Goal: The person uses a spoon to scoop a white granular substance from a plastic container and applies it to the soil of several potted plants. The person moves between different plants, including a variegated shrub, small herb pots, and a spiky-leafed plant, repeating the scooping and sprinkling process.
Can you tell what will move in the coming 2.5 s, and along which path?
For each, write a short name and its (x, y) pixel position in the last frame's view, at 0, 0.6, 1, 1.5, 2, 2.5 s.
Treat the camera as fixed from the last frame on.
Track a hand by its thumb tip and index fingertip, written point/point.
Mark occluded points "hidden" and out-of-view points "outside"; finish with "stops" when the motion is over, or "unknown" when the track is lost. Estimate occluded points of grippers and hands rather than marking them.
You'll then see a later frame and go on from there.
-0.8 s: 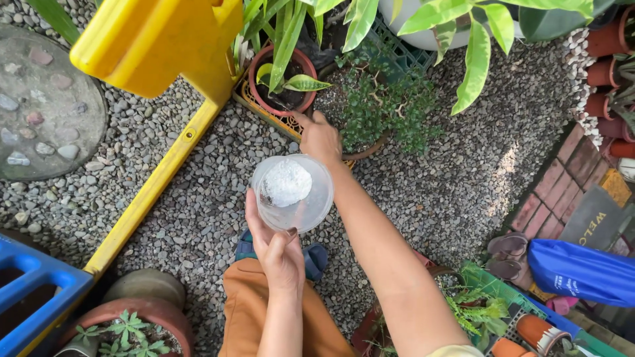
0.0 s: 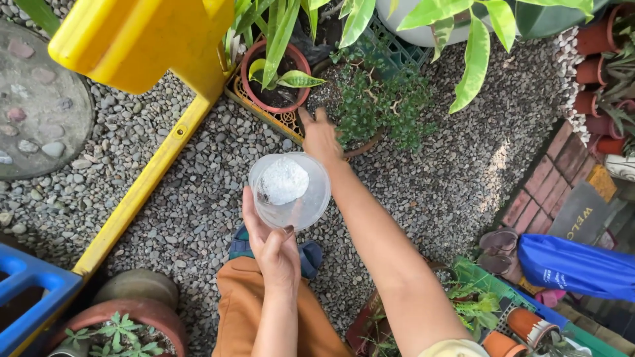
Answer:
metal spoon with dark handle: (280, 104) (279, 102) (285, 105) (293, 110) (293, 112) (298, 111)
right hand: (314, 139)/(300, 108) (296, 135)/(283, 106) (313, 139)/(298, 114) (311, 128)/(295, 113) (297, 152)/(300, 120) (314, 135)/(306, 115)

